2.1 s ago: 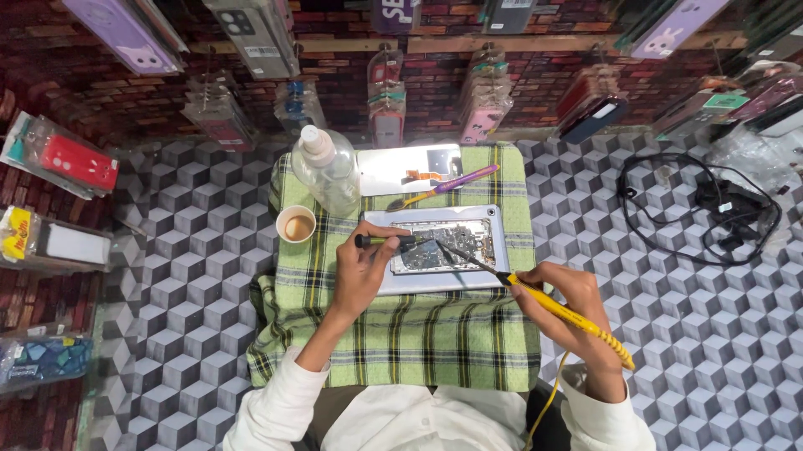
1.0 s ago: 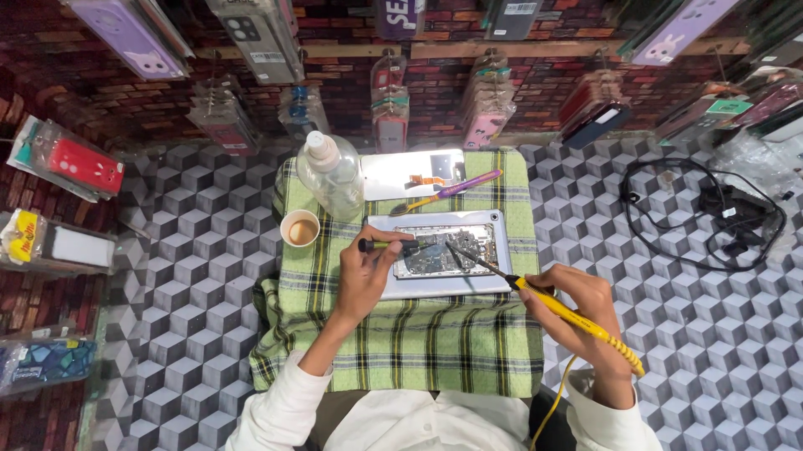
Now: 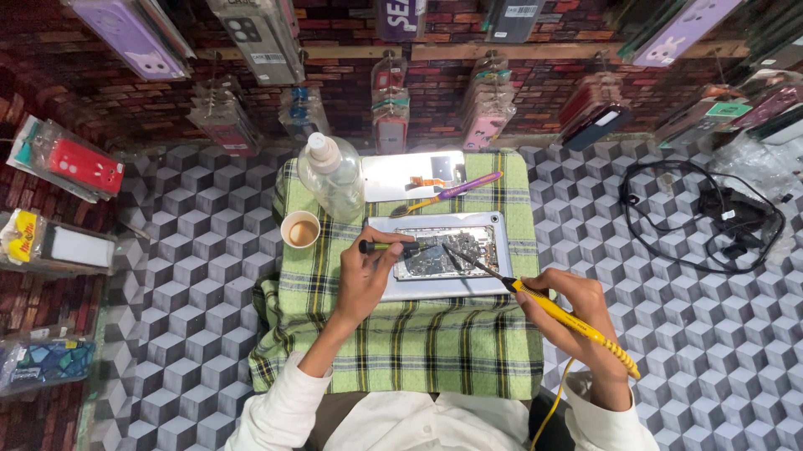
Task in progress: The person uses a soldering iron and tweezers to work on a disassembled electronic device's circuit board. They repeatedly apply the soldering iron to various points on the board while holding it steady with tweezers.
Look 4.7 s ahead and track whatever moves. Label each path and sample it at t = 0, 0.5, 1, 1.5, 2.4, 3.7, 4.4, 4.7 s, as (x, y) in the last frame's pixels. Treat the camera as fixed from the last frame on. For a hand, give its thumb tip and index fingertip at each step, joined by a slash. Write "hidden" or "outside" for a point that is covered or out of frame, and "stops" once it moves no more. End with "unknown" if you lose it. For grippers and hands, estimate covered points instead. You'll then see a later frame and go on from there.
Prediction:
right hand: (522, 297)/(529, 289) (522, 296)/(530, 288) (523, 292)/(529, 282) (521, 290)/(527, 275) (519, 288)/(526, 269) (520, 286)/(529, 266) (525, 291)/(532, 274) (523, 292)/(529, 276)

